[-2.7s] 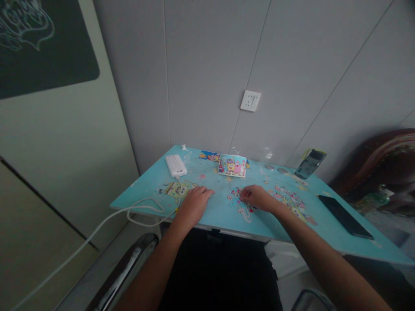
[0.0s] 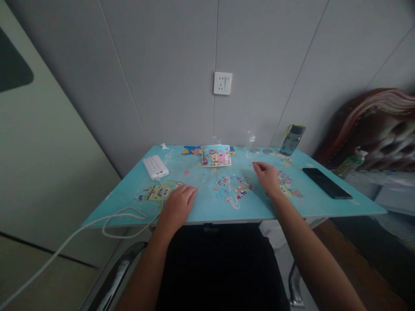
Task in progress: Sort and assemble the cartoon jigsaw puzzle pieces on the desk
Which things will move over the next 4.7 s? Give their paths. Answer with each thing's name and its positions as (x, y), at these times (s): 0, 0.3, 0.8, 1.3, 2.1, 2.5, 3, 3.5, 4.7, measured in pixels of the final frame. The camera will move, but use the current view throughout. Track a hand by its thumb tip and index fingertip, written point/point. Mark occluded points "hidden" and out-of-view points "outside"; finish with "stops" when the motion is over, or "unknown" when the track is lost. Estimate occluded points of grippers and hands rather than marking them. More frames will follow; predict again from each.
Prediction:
left hand: (194, 194)/(198, 192) (195, 194)/(198, 192) (195, 194)/(198, 193) (195, 194)/(198, 192) (208, 187)/(211, 186) (215, 184)/(219, 184) (213, 183)/(211, 179) (211, 184)/(209, 178) (213, 179)/(211, 177)
right hand: (254, 165)/(251, 164) (260, 169)/(254, 163) (261, 174)/(254, 173) (259, 173)/(252, 175) (257, 174)/(250, 176) (255, 175)/(249, 177) stops

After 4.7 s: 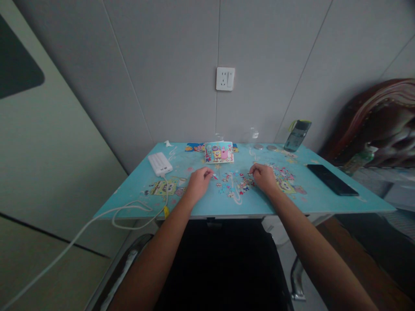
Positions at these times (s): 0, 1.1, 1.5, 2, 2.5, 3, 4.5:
blue and red patterned puzzle piece: (214, 176) (205, 182) stops
left hand: (216, 175)/(213, 173) (208, 177)/(209, 173) (209, 180)/(209, 175) stops
right hand: (256, 172)/(250, 174) (231, 178)/(225, 178) (207, 185)/(206, 186) (209, 184)/(207, 187) (211, 184)/(212, 186) (209, 184)/(207, 185) (254, 165)/(250, 164)

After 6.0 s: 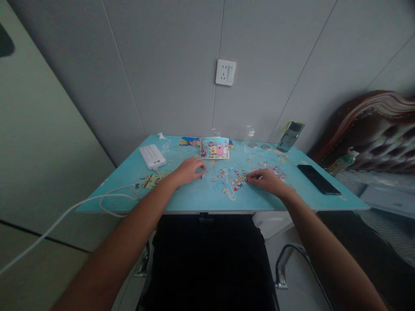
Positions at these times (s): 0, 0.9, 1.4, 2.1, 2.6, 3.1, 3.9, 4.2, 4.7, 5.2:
red and white puzzle piece: (246, 179) (248, 178) (220, 177) (204, 182) stops
right hand: (249, 181)/(247, 178) (251, 179)/(248, 179) (226, 177)/(221, 179) (207, 184)/(207, 183) (206, 182)/(208, 182) (207, 179)/(207, 181) (237, 162)/(235, 164) (244, 162)/(241, 153) (246, 166)/(239, 166) (239, 174)/(234, 175)

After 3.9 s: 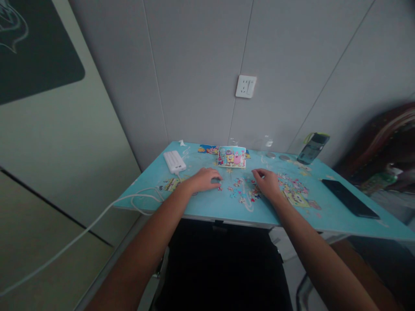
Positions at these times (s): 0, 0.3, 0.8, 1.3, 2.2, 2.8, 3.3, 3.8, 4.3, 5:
red puzzle piece: (253, 200) (253, 200) (253, 200) (253, 200) (254, 196) (219, 189) stops
right hand: (254, 171)/(252, 174) (262, 172)/(258, 163) (264, 177)/(257, 176) (257, 184)/(251, 185) (256, 199)/(256, 199) (221, 190)/(221, 193) (225, 196)/(221, 193) (223, 196)/(220, 195) (224, 191)/(226, 193) (229, 188)/(227, 190)

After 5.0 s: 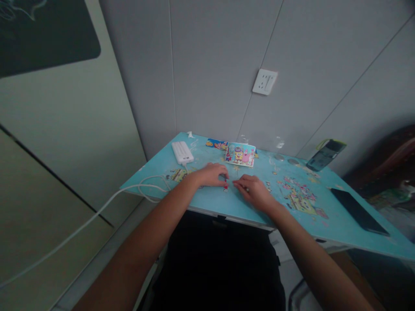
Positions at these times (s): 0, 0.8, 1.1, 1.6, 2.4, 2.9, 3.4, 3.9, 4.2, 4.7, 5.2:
left hand: (227, 185)/(228, 180) (226, 182)/(228, 178) (226, 182)/(228, 177) (226, 182)/(227, 178) (226, 182)/(228, 177) (226, 181)/(228, 177) (227, 181)/(228, 177) (227, 182)/(228, 177) (227, 181)/(228, 178) (224, 176)/(227, 179) (228, 181)/(227, 178)
right hand: (236, 186)/(233, 187) (255, 175)/(252, 177) (255, 175)/(252, 178) (254, 176)/(251, 178) (255, 176)/(251, 178) (254, 177)/(251, 179) (254, 177)/(250, 179) (261, 172)/(256, 173) (296, 170)/(291, 170) (273, 194)/(267, 192) (268, 199)/(264, 196)

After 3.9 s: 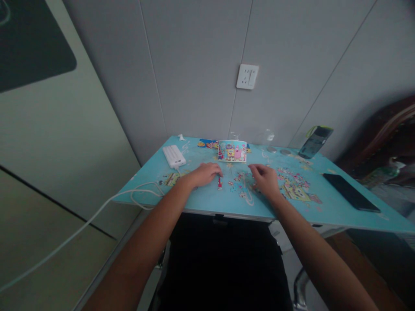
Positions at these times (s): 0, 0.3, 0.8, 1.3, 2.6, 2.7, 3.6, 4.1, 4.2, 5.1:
dark blue puzzle piece: hidden hidden (260, 185) (258, 189) (231, 193) (231, 193) (221, 191) (231, 192) (231, 192) (231, 196)
left hand: (221, 180)/(222, 176) (221, 180)/(222, 176) (218, 175)/(222, 177) (222, 179)/(221, 177) (221, 180)/(223, 178) (221, 180)/(223, 178) (219, 183)/(223, 178) (220, 183)/(223, 179) (219, 184)/(222, 179) (210, 188)/(222, 181)
right hand: (252, 167)/(249, 168) (286, 160)/(281, 161) (266, 187)/(261, 186) (263, 192)/(258, 189) (239, 186)/(235, 186) (242, 185)/(238, 185) (222, 191)/(220, 189) (243, 184)/(240, 183) (258, 189)/(255, 186) (236, 199)/(231, 196)

